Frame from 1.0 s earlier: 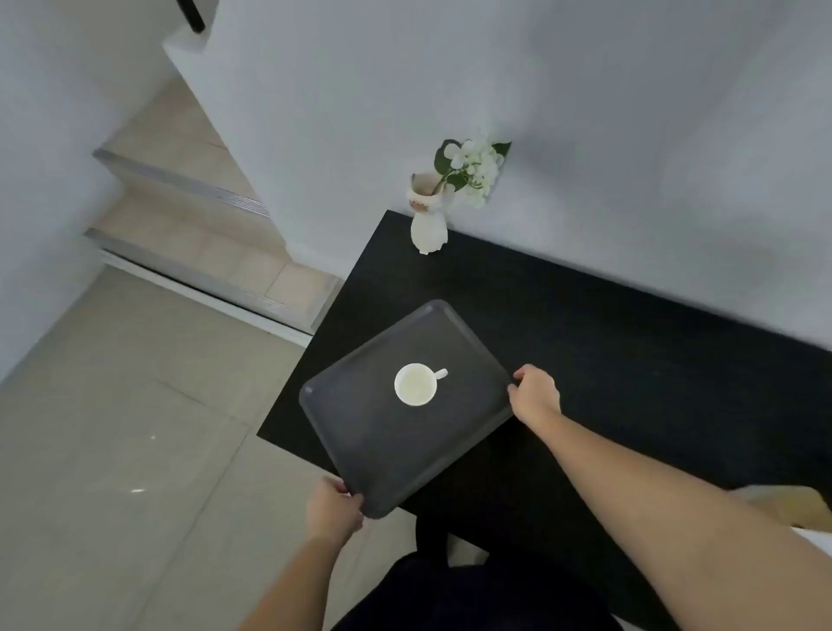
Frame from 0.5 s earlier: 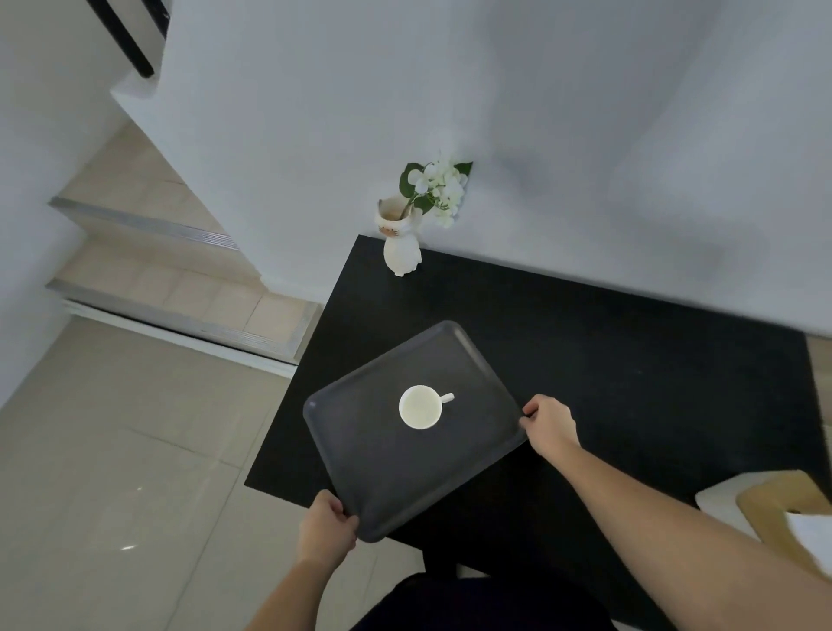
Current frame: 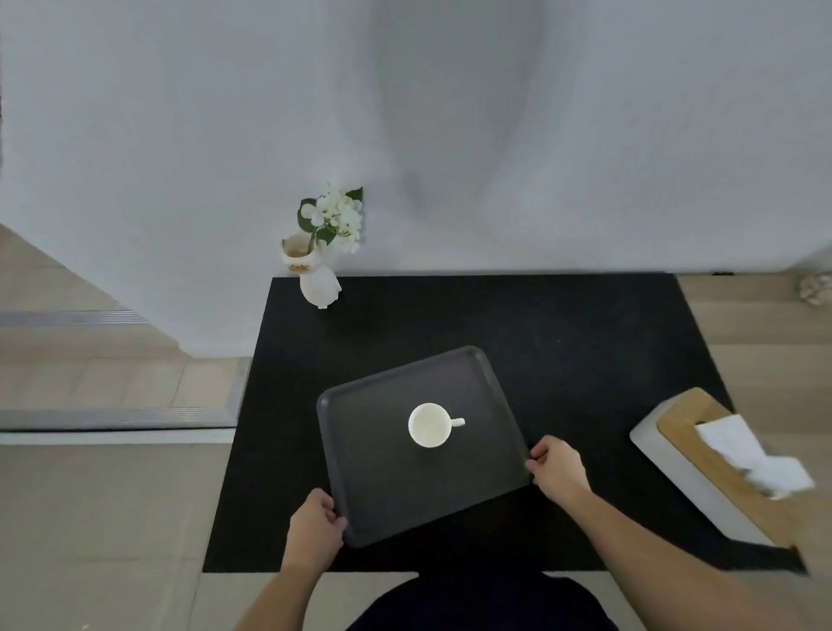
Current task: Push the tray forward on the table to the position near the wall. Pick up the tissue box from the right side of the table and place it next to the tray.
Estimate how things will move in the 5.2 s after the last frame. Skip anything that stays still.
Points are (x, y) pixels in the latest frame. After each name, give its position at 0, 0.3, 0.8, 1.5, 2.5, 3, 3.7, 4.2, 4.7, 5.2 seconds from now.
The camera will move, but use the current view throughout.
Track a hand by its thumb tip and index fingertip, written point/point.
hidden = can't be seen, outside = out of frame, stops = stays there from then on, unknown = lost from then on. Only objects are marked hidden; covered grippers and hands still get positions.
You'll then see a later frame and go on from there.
dark gray tray: (422, 445) (446, 451) (454, 445) (443, 365) (433, 321) stops
small white cup: (430, 425) (455, 433) (465, 430) (451, 351) (443, 306) stops
white tissue box with wooden lid: (719, 468) (719, 468) (719, 468) (719, 468) (719, 468) (719, 468) (719, 468) (728, 466) (720, 467) (681, 465)
left hand: (340, 522)/(335, 516) (351, 503)/(349, 491) (358, 508)/(355, 493) (367, 414)/(348, 398) (371, 360)/(346, 346) (398, 385)/(380, 367) (564, 442)/(549, 419) (687, 426)/(663, 401) (687, 435)/(672, 421) (660, 478)/(616, 453)
right hand: (529, 464)/(532, 460) (552, 500)/(555, 496) (560, 501)/(562, 497) (534, 411)/(537, 403) (519, 366)/(525, 355) (540, 388)/(553, 373) (716, 522)/(732, 519) (810, 531)/(809, 536) (792, 530)/(790, 518) (767, 501)/(756, 480)

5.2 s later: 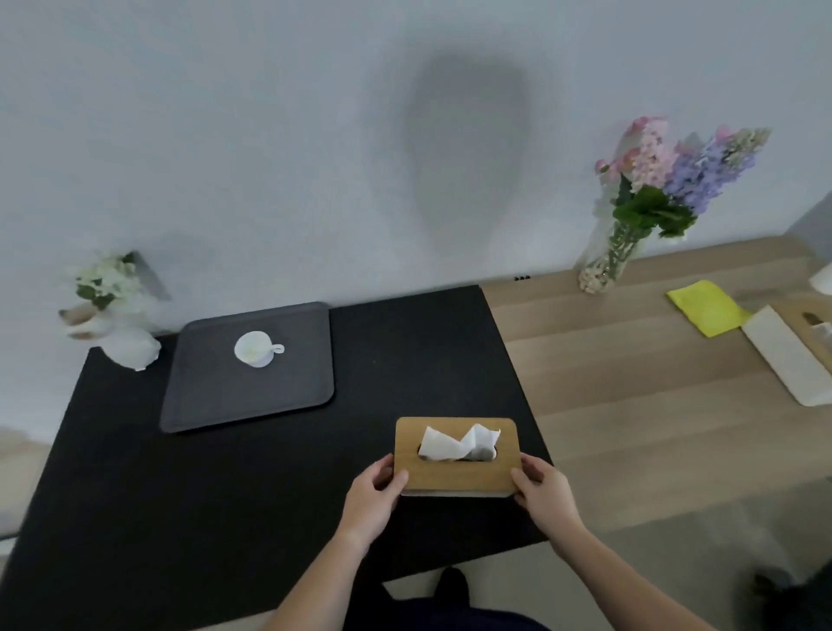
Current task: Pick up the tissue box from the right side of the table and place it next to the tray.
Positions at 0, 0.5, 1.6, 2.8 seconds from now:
white tissue box with wooden lid: (456, 457) (446, 447) (420, 315) (415, 294)
left hand: (409, 472)/(394, 457) (395, 469)/(386, 453) (374, 312)/(368, 309) (364, 291)/(364, 296)
right hand: (515, 473)/(515, 457) (493, 459)/(502, 440) (449, 304)/(460, 295) (451, 277)/(464, 279)

